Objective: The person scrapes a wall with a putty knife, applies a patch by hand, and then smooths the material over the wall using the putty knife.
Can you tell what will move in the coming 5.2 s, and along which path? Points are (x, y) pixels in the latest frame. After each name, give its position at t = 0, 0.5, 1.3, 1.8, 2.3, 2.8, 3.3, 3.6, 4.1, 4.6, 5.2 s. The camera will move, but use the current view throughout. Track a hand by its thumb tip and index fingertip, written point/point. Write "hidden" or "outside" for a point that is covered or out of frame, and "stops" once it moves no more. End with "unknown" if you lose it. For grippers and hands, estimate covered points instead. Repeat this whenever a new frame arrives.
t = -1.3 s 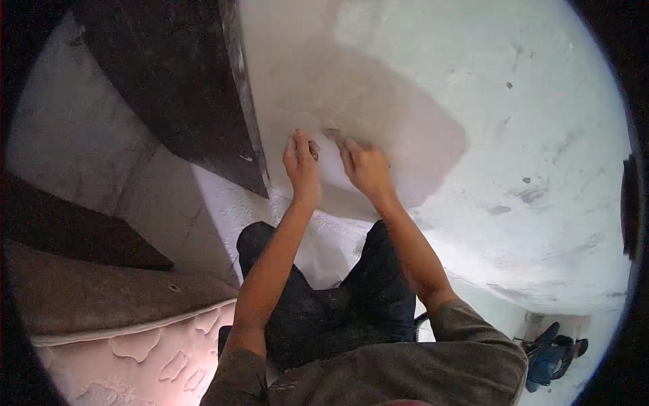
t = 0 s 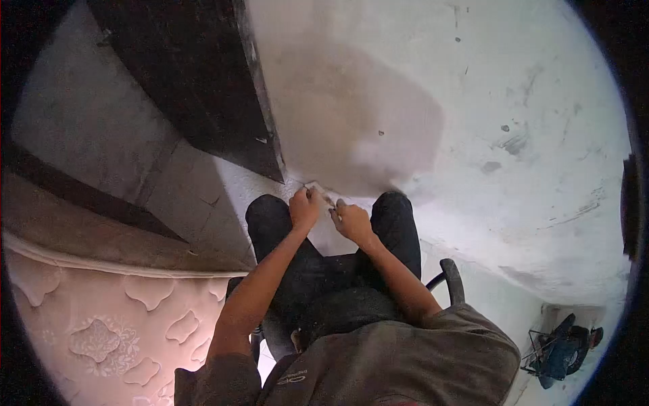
putty knife with yellow-orange handle: (327, 199) (324, 187) (351, 124) (357, 120) (351, 122) (353, 124) (359, 118) (352, 120) (356, 120) (351, 126) (353, 121)
left hand: (316, 187)/(311, 195) (311, 177)/(306, 186) (310, 174)/(312, 184) (313, 176)/(314, 186) stops
right hand: (332, 216)/(339, 209) (338, 204)/(343, 195) (358, 144)/(361, 136) (359, 141)/(364, 135) (361, 142)/(365, 135) (365, 142)/(370, 139) (363, 140)/(372, 136) (363, 139)/(371, 135) (361, 139)/(368, 134) stops

